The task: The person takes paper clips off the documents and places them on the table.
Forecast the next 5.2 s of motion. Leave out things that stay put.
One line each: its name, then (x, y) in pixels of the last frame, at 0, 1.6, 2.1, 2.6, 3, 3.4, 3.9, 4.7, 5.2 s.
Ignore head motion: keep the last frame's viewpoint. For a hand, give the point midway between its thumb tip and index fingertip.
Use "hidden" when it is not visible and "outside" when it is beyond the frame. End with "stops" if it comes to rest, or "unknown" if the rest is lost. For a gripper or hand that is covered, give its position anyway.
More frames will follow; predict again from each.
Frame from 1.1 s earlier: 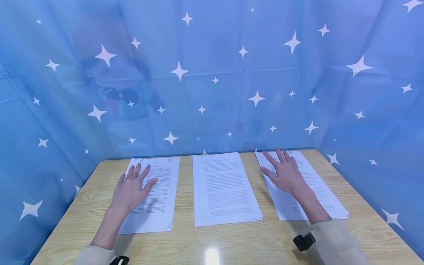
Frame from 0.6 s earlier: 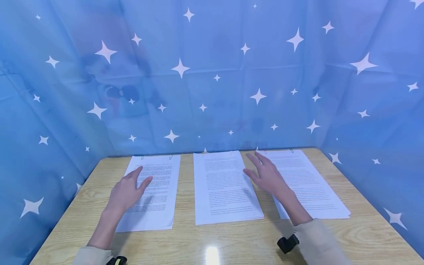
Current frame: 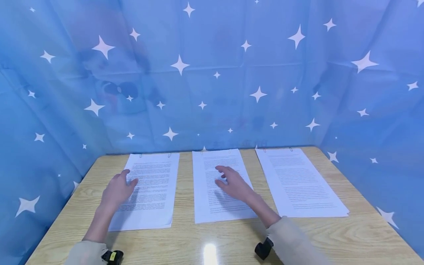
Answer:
stack of printed white pages: (147, 189) (145, 191) (146, 189) (146, 193) (147, 190) (149, 189) (158, 188) (189, 184) (205, 181)
green paper clip: (169, 155) (169, 155) (172, 153) (170, 158) (172, 153) (175, 148) (182, 143) (206, 135) (222, 133)
green paper clip: (140, 156) (140, 156) (145, 157) (141, 155) (141, 145) (141, 141) (149, 142) (169, 135) (184, 132)
left hand: (136, 176) (123, 193) (129, 193) (129, 188) (127, 183) (127, 182) (141, 180) (171, 180) (187, 180)
right hand: (221, 174) (175, 190) (172, 187) (177, 186) (181, 184) (182, 183) (192, 179) (221, 175) (240, 174)

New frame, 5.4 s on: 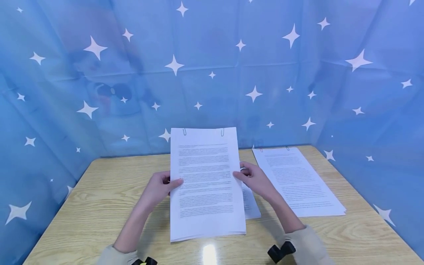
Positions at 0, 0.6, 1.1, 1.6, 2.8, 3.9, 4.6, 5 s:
stack of printed white pages: (206, 181) (211, 179) (214, 188) (214, 193) (211, 198) (204, 192) (204, 185) (203, 185)
green paper clip: (223, 132) (229, 129) (244, 144) (249, 155) (250, 156) (261, 149) (263, 160) (257, 171)
green paper clip: (185, 132) (188, 130) (197, 138) (204, 144) (205, 148) (194, 140) (187, 135) (186, 134)
left hand: (187, 180) (193, 179) (194, 182) (195, 184) (194, 183) (185, 181) stops
right hand: (240, 174) (245, 164) (255, 152) (257, 153) (259, 154) (271, 147) (270, 157) (264, 168)

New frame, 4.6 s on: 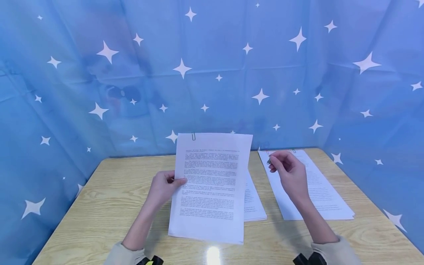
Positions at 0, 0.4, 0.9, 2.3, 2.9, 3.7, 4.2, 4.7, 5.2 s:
green paper clip: (269, 161) (264, 172) (265, 185) (265, 203) (265, 202) (265, 202) (265, 202) (265, 202) hidden
green paper clip: (193, 136) (193, 135) (193, 135) (196, 135) (196, 136) (197, 136) (197, 138) (198, 138) (201, 141)
right hand: (276, 158) (270, 169) (270, 182) (269, 201) (270, 189) (263, 165) (254, 157) (241, 151) (225, 145)

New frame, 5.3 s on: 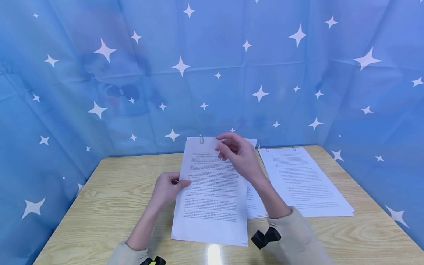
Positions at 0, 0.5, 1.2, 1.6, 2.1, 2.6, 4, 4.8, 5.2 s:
green paper clip: (201, 140) (204, 141) (205, 145) (209, 142) (216, 146) (228, 154) (262, 171) (270, 191) (271, 199)
right hand: (222, 143) (210, 141) (211, 145) (214, 142) (223, 145) (235, 152) (268, 171) (276, 189) (277, 197)

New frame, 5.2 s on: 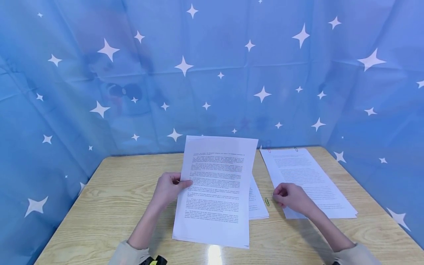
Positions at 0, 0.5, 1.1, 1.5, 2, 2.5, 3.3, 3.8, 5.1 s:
stack of printed white pages: (215, 189) (215, 189) (216, 189) (215, 189) (215, 190) (215, 190) (212, 183) (207, 179) (168, 177)
left hand: (196, 182) (196, 182) (196, 182) (197, 182) (196, 182) (196, 182) (194, 180) (188, 176) (149, 173)
right hand: (280, 198) (280, 202) (280, 198) (280, 184) (272, 169) (261, 161) (250, 183) (242, 176) (203, 171)

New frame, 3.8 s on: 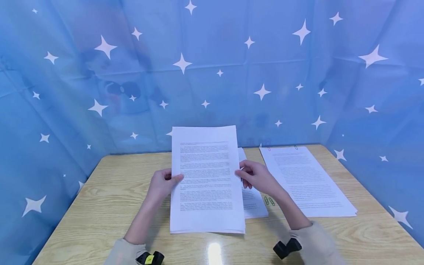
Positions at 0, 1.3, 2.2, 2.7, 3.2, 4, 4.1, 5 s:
stack of printed white pages: (206, 178) (167, 176) (154, 183) (153, 186) stops
left hand: (187, 175) (148, 172) (136, 176) (131, 177) (130, 181) (130, 179) (133, 178) (160, 177)
right hand: (242, 175) (202, 170) (187, 184) (185, 186) (185, 187) (188, 183) (188, 183) (205, 180)

